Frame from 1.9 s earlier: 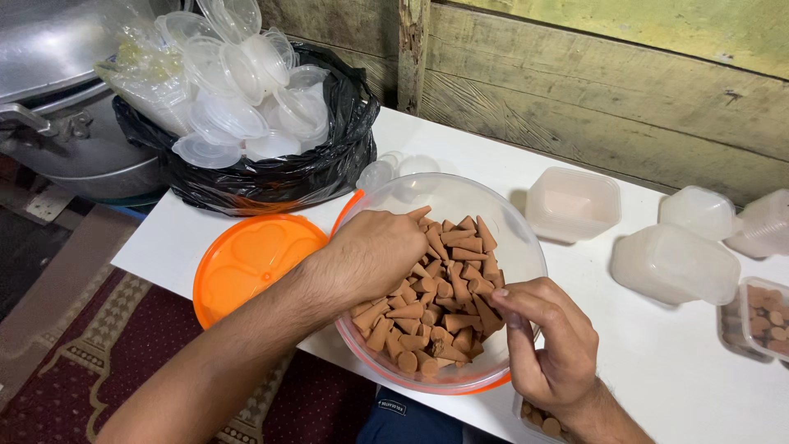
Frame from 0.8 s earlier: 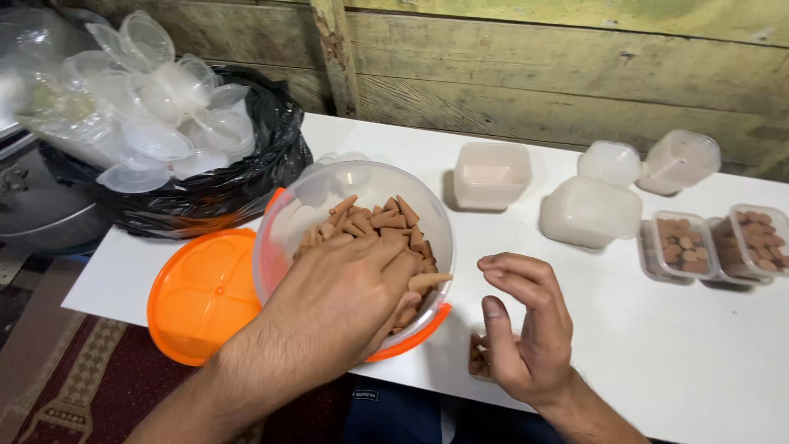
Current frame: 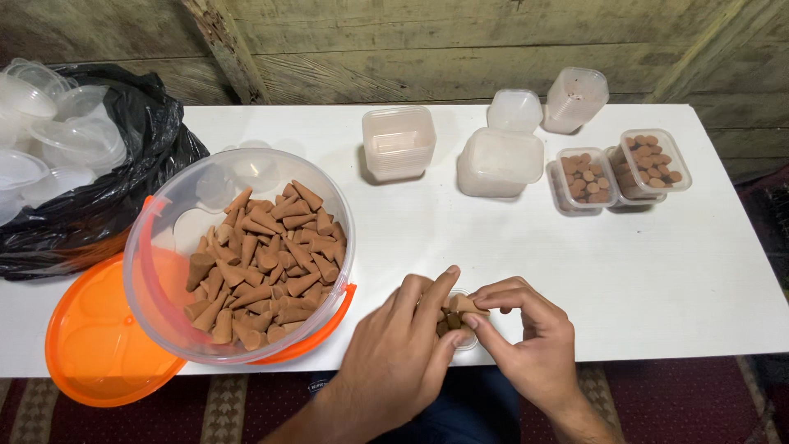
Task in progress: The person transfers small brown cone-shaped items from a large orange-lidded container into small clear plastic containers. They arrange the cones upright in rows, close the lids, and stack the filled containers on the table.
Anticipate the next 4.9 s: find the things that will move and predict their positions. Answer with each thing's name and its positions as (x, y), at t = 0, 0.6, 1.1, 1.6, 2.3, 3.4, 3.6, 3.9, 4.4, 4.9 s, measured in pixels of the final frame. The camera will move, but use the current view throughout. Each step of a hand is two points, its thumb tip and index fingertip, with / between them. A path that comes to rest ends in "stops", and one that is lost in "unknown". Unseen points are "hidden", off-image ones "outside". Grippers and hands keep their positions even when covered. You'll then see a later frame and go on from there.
small brown cone: (464, 305) (452, 306) (445, 321) (429, 307) hidden hidden hidden hidden hidden hidden
left hand: (463, 334)/(456, 273) (456, 320)/(457, 298) (443, 332)/(448, 283) (395, 306)/(402, 281) (398, 307)/(398, 279) (401, 308)/(401, 280) (401, 307)/(401, 280) (401, 307)/(401, 280) (406, 312)/(402, 279) (406, 312)/(402, 279)
right hand: (468, 315)/(477, 308) (455, 330)/(464, 324) (452, 338)/(451, 332) (430, 316)/(433, 314) (418, 315)/(419, 315) (412, 318)/(421, 319) (412, 316)/(425, 323) (413, 316)/(428, 324) (427, 310)/(436, 312) (439, 318)/(430, 317)

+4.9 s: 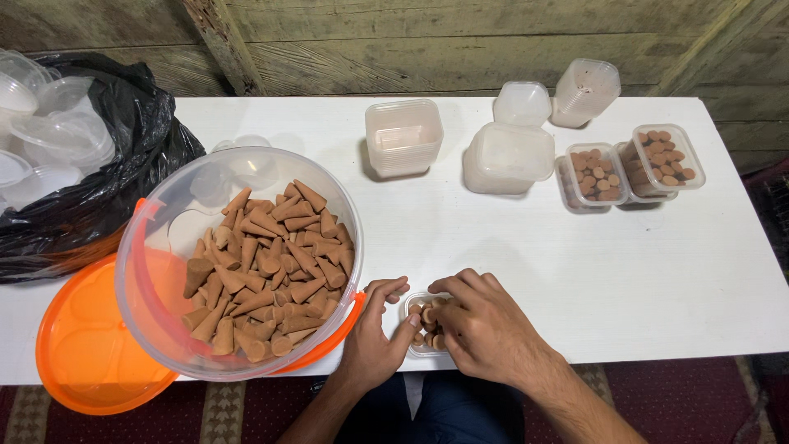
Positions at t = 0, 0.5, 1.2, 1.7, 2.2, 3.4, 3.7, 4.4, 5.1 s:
large clear bucket with orange handle: (240, 263) (240, 263) (240, 263) (240, 263) (240, 263) (256, 268) stops
left hand: (413, 316)/(408, 281) (411, 314)/(407, 281) (411, 316)/(407, 281) (401, 308)/(407, 283) (401, 339)/(397, 298) (192, 221)/(210, 207) (202, 219)/(218, 209) (277, 246)/(274, 216) (290, 233)/(301, 221)
right hand: (448, 323)/(438, 322) (441, 330)/(430, 321) (442, 327)/(433, 322) (443, 330)/(428, 316) (450, 315)/(444, 308) (281, 184)/(256, 168) (285, 191)/(263, 174) (279, 194)/(257, 173) (281, 193)/(257, 171)

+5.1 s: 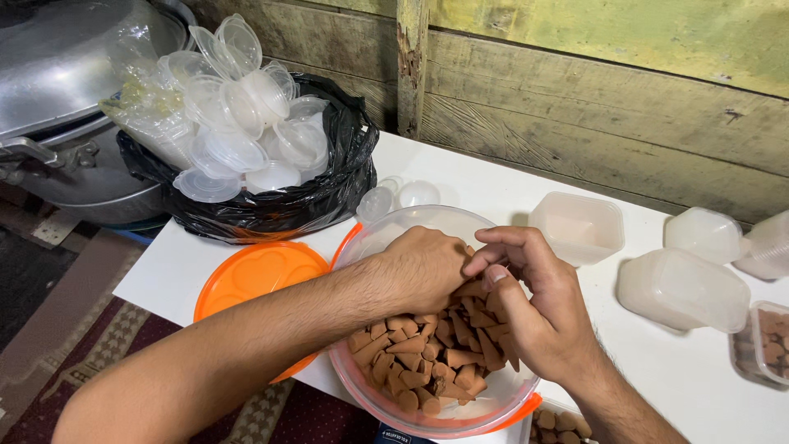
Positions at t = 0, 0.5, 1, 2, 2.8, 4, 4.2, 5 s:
small brown cone: hidden hidden hidden hidden hidden (560, 386) outside outside
left hand: (446, 287)/(456, 278) (446, 353)/(452, 342) (446, 285)/(458, 274) (440, 284)/(448, 276) (437, 292)/(441, 276) (532, 393)/(568, 380) outside (529, 417)/(534, 390)
right hand: (499, 269)/(480, 240) (504, 264)/(487, 236) (506, 265)/(488, 238) (508, 268)/(487, 240) (506, 269)/(486, 241) (607, 392)/(611, 358) outside/(616, 410) outside

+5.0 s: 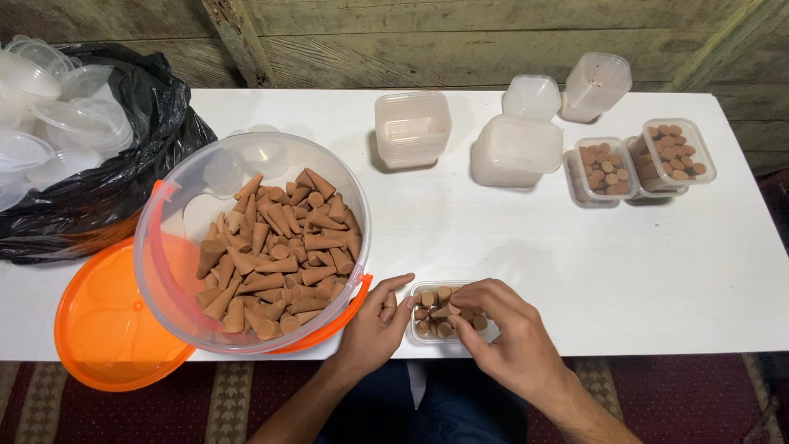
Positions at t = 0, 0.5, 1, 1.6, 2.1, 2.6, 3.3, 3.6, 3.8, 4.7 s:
small brown cone: (449, 310) (431, 312) (430, 312) (427, 312) (431, 310) (430, 310) (428, 312) (428, 312) (428, 312) hidden
left hand: (412, 302)/(414, 279) (410, 298)/(412, 276) (411, 299)/(413, 277) (410, 298)/(412, 277) (411, 298)/(414, 277) (411, 299)/(414, 278) (409, 300)/(407, 296) (400, 329)/(403, 299) (396, 384)/(398, 339) (148, 260)/(167, 227)
right hand: (452, 321)/(454, 302) (428, 319)/(438, 317) (427, 317)/(437, 317) (424, 314)/(437, 318) (441, 309)/(451, 310) (437, 317)/(439, 312) (446, 311)/(453, 297) (439, 299)/(438, 281) (400, 275)/(403, 262) (279, 191)/(257, 166)

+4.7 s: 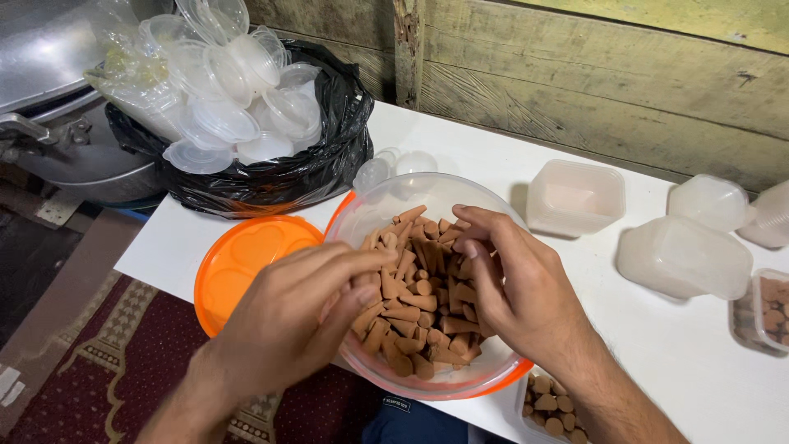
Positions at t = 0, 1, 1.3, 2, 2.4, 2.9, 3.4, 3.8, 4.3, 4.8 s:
left hand: (374, 292)/(390, 262) (362, 316)/(384, 290) (366, 316)/(385, 307) (381, 300)/(414, 261) (372, 268)/(408, 208) (386, 244)/(414, 207) (392, 272)/(417, 222) (388, 254)/(400, 229) (377, 245)/(397, 218) (374, 282)/(418, 205)

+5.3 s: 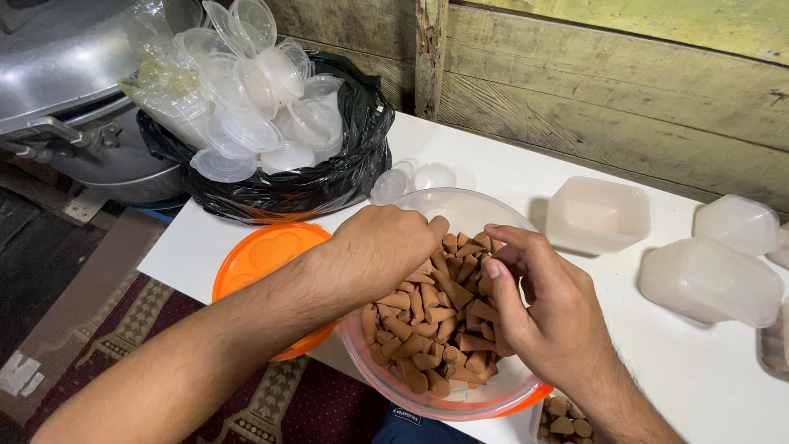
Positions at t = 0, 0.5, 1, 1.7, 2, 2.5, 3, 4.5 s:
large clear bucket with orange handle: (446, 305) (447, 304) (451, 304) (463, 315) stops
small brown cone: hidden hidden hidden (504, 326) outside outside outside outside
left hand: (396, 258)/(423, 237) (409, 249)/(431, 231) (389, 272)/(435, 222) (452, 333)/(470, 320) (577, 439)/outside outside (555, 413)/(558, 407) (541, 421)/(552, 373)
right hand: (494, 266)/(489, 236) (495, 267)/(492, 235) (497, 267)/(492, 234) (608, 321)/(602, 302) outside outside outside outside

